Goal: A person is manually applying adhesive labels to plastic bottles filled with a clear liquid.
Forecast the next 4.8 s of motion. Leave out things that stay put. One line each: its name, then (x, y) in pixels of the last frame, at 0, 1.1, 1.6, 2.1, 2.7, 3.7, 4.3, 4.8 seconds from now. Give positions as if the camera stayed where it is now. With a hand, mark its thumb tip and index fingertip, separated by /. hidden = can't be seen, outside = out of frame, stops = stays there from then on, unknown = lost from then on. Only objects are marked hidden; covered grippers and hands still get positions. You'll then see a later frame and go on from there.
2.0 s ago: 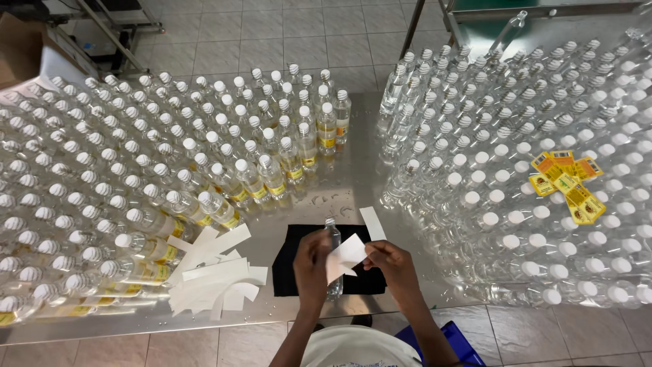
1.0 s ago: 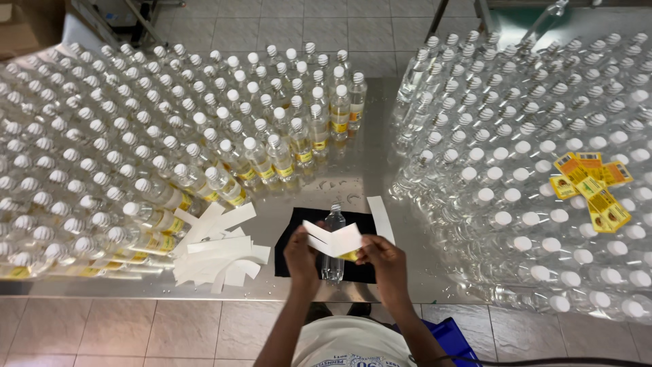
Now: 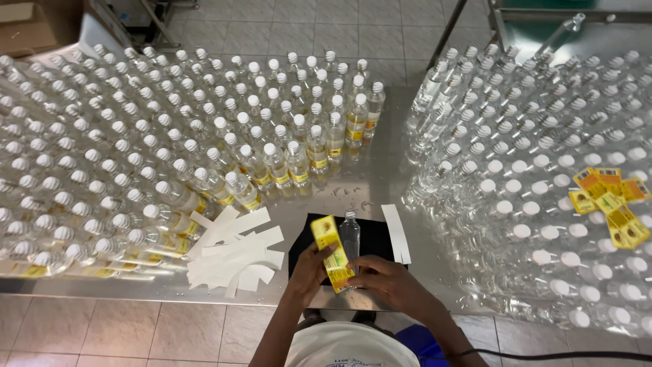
clear plastic bottle with white cap: (349, 245) (349, 245) (349, 245) (349, 245) (351, 245) (298, 238) (292, 206) (281, 188)
yellow label: (332, 253) (347, 266) (347, 269) (348, 269) (353, 266) (313, 256) (295, 218) (286, 198)
left hand: (335, 252)/(336, 250) (341, 268)/(332, 270) (342, 272)/(330, 269) (343, 269)/(331, 269) (349, 272)/(319, 256) (322, 268)/(310, 250) (237, 249)/(230, 232) (232, 263)/(217, 236)
right hand: (363, 290)/(349, 287) (356, 273)/(363, 274) (357, 276)/(364, 279) (358, 275)/(364, 281) (347, 278)/(372, 274) (307, 278)/(317, 242) (278, 221)/(294, 193) (300, 208)/(310, 191)

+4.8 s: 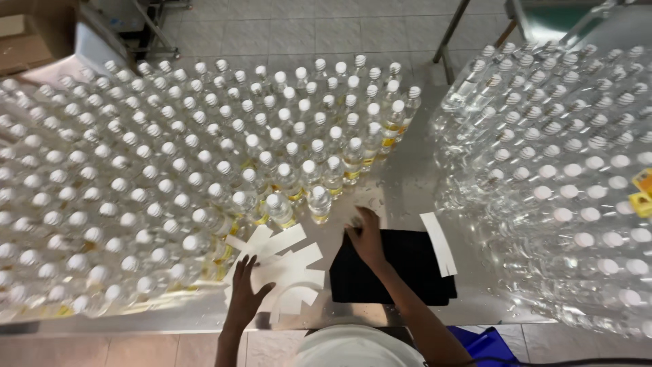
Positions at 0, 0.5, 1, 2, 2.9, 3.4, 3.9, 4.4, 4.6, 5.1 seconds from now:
long white backing strips: (438, 244) (448, 229) (312, 270) hidden hidden hidden hidden hidden hidden hidden
clear plastic bottle with white cap: hidden hidden hidden (458, 294) (381, 250) (401, 256) stops
yellow label: hidden hidden hidden outside outside (591, 212) (435, 266) (414, 277) (408, 281) (400, 285)
left hand: (276, 286)/(257, 258) (377, 280)/(378, 265) (314, 266)/(314, 251) (488, 321)/(471, 283) (412, 259)/(375, 242) (424, 264)/(421, 259) (422, 273)/(427, 274) (393, 276)/(390, 266) (391, 279)/(389, 269) (385, 278)/(388, 274)
right hand: (345, 225)/(354, 207) (454, 256)/(453, 244) (439, 276)/(437, 269) (467, 319)/(474, 294) outside (593, 235)/(601, 227) (437, 301)/(442, 274) (418, 297)/(421, 274) (413, 301)/(411, 279) (395, 301)/(391, 272)

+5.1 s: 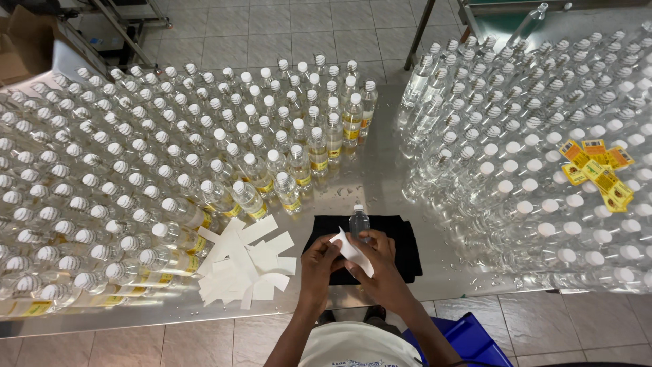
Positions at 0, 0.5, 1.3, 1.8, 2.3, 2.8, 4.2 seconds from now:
yellow label: (352, 252) (344, 245) (344, 250) (348, 240) (346, 253) (339, 236) (364, 258)
white label backing strip: hidden hidden hidden hidden (340, 251) (262, 249) hidden
left hand: (340, 248)/(344, 245) (340, 251)/(345, 250) (348, 239)/(351, 226) (310, 257)/(321, 238) (336, 248)/(347, 237) (232, 253)/(237, 242) (356, 264)/(354, 266)
right hand: (351, 269)/(348, 244) (355, 251)/(346, 247) (362, 249)/(358, 244) (362, 246)/(357, 242) (348, 259)/(343, 253) (375, 244)/(372, 236) (378, 265)/(378, 267)

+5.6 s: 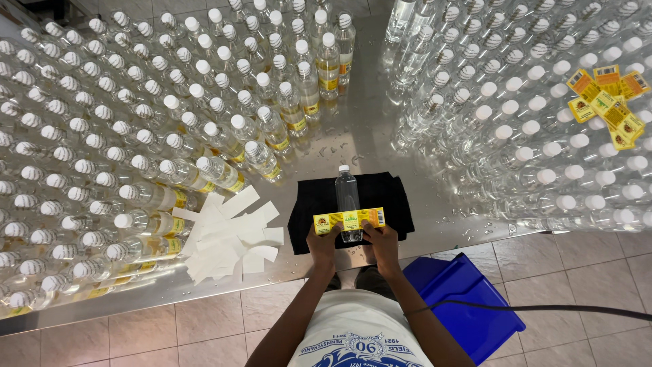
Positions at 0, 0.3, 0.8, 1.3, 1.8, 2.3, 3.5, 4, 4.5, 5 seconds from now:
clear plastic bottle with white cap: (348, 203) (349, 204) (348, 192) (302, 208) (293, 216) (257, 182) (243, 160) stops
yellow label: (349, 220) (350, 221) (360, 212) (330, 214) (304, 228) hidden hidden hidden hidden hidden
yellow label: hidden hidden hidden hidden hidden hidden hidden hidden (640, 102) (624, 103)
left hand: (344, 225)/(334, 224) (346, 224)/(327, 221) (341, 225)/(340, 213) (339, 231)/(327, 203) (320, 228)/(299, 211) (278, 187)/(239, 182) (278, 141)/(252, 157) (285, 149)/(254, 161) (321, 191)/(306, 183) (350, 216)/(341, 205)
right hand: (363, 225)/(372, 222) (351, 232)/(377, 219) (351, 232)/(372, 216) (327, 249)/(344, 215) (319, 246)/(322, 212) (348, 236)/(349, 217) (476, 240)/(468, 230) (496, 229)/(486, 220) (584, 198)/(576, 190) (619, 116)/(631, 101)

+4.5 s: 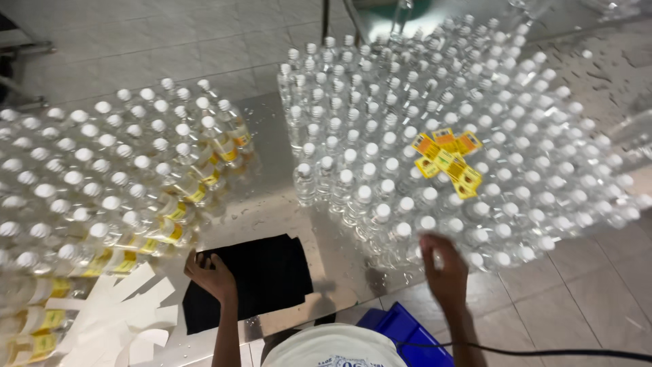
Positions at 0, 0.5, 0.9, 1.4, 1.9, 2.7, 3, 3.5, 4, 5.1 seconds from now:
clear plastic bottle: (305, 186) (305, 186) (305, 186) (284, 210) (252, 274) (235, 276) stops
yellow label: (448, 163) (456, 160) (459, 155) (392, 237) (282, 260) (166, 292) (162, 298) (162, 305) (164, 309) (167, 312)
left hand: (212, 262)/(195, 255) (240, 285)/(230, 274) (308, 214)/(288, 195) (294, 212)/(277, 210) (264, 270)/(241, 267) (166, 290)/(173, 293) (171, 298)/(176, 291) (166, 300)/(176, 292) (185, 302)/(195, 293) (177, 294)/(172, 278)
right hand: (425, 250)/(422, 242) (460, 170)/(466, 157) (474, 173)/(478, 168) (411, 253)/(416, 247) (302, 273)/(305, 266) (217, 326)/(207, 311) (186, 317)/(183, 291) (178, 315)/(178, 288) (196, 296)/(192, 302) (247, 301)/(246, 299)

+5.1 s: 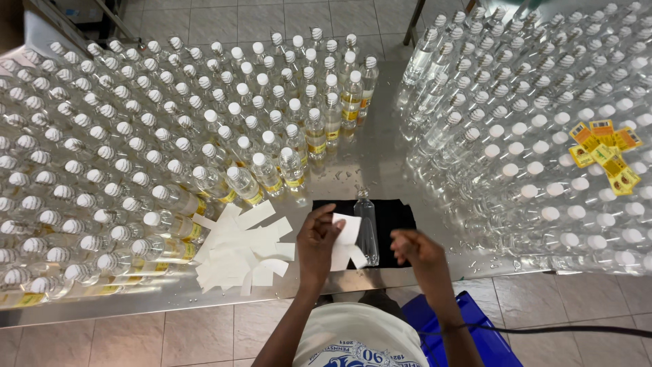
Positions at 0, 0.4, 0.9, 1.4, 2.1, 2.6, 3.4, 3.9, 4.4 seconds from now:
yellow label: (346, 240) (356, 244) (370, 260) (325, 227) (333, 244) (372, 243) (367, 244) stops
white label backing strip: hidden hidden (357, 239) (272, 232) hidden hidden hidden hidden hidden
left hand: (342, 227)/(335, 213) (341, 231)/(335, 222) (367, 248)/(372, 229) (263, 231)/(273, 220) (328, 245)/(330, 246) (362, 247)/(358, 256) (364, 249)/(353, 252) stops
right hand: (404, 247)/(389, 247) (381, 239)/(375, 233) (368, 247)/(365, 244) (375, 237)/(371, 231) (373, 263)/(362, 262) (377, 268)/(380, 255) (377, 248)/(382, 253) stops

